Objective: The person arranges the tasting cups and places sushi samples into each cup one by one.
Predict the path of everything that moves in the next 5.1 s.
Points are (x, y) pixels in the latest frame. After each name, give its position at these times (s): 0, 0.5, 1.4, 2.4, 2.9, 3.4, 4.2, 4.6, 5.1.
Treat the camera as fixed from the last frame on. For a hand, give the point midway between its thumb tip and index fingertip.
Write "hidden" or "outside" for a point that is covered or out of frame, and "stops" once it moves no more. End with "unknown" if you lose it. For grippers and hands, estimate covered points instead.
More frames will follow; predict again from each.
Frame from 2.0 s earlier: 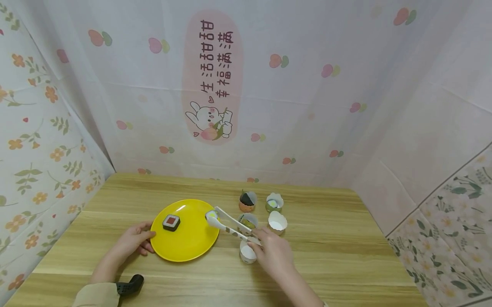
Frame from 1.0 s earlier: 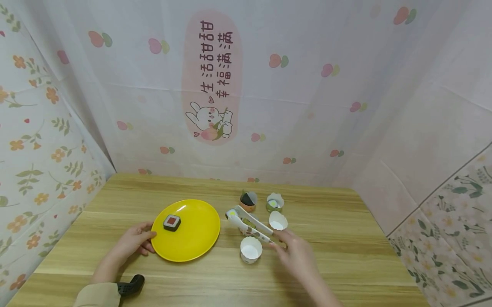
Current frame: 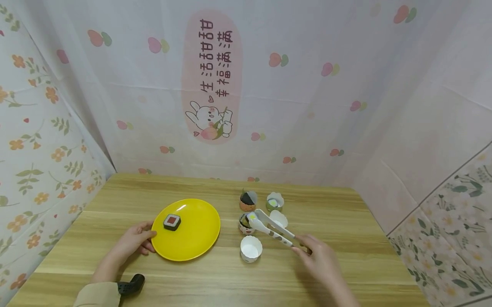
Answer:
white kitchen tongs: (275, 229) (285, 230) (299, 233) (299, 234) (299, 233) (298, 233) (293, 232) (289, 231) (281, 229)
sushi roll with yellow-green center: (251, 218) (260, 218) (277, 218) (277, 219) (276, 224) stops
right hand: (296, 245) (304, 246) (319, 249) (318, 250) (319, 250) (319, 250) (315, 248) (310, 247) (301, 244)

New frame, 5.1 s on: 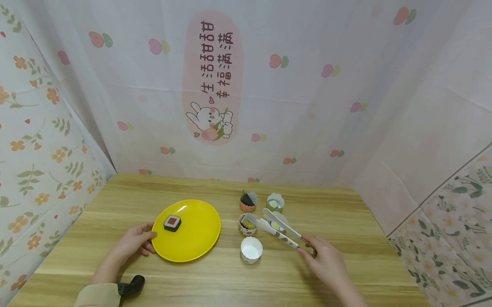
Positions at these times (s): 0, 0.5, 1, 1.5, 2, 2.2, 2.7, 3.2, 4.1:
white kitchen tongs: (281, 229) (271, 227) (260, 226) (249, 226) (237, 227) (233, 227) (224, 226) (215, 225) (202, 223)
right hand: (302, 245) (293, 243) (281, 240) (271, 239) (258, 236) (254, 235) (244, 234) (236, 233) (221, 229)

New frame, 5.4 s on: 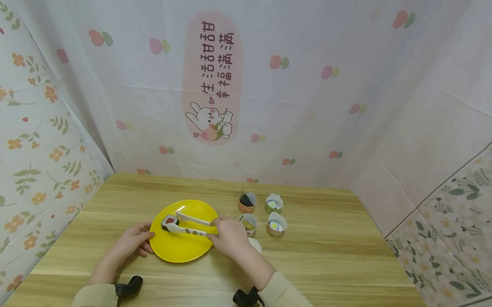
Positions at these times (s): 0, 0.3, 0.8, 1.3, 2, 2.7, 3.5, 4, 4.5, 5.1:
white kitchen tongs: (191, 225) (188, 227) (186, 227) (185, 227) (186, 225) (189, 224) (197, 221) (202, 221) (209, 223) (221, 227)
sushi roll with red center: (170, 223) (170, 223) (170, 223) (170, 222) (170, 220) (173, 221) (179, 216) (183, 216) (188, 218) (199, 221)
right hand: (211, 233) (209, 234) (206, 235) (206, 239) (207, 238) (211, 240) (219, 237) (225, 239) (232, 242) (246, 245)

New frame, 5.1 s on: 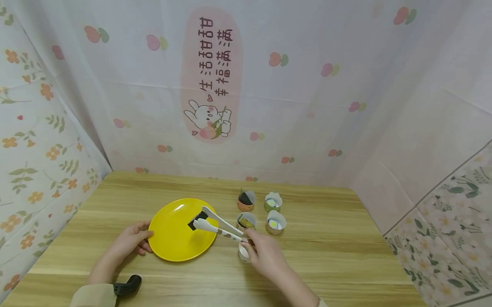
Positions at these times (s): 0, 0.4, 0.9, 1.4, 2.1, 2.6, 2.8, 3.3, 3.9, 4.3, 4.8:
white kitchen tongs: (220, 226) (231, 228) (243, 229) (255, 233) (267, 240) (271, 244) (272, 245) (272, 246) (278, 245) (278, 244) (282, 241)
sushi roll with red center: (198, 220) (207, 222) (220, 223) (230, 227) (242, 233) (246, 238) (247, 240) (246, 240) (247, 253) stops
right hand: (245, 244) (254, 247) (268, 250) (279, 253) (291, 260) (296, 265) (296, 266) (296, 265) (301, 264) (301, 264) (304, 261)

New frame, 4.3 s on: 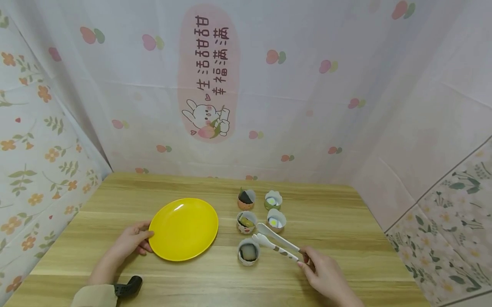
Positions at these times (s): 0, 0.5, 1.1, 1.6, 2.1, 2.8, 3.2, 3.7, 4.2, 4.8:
white kitchen tongs: (278, 242) (281, 240) (291, 232) (307, 225) (317, 221) (324, 220) stops
right hand: (302, 262) (304, 259) (312, 252) (323, 246) (332, 243) (337, 241) (337, 241) (335, 241) (332, 243) (331, 244)

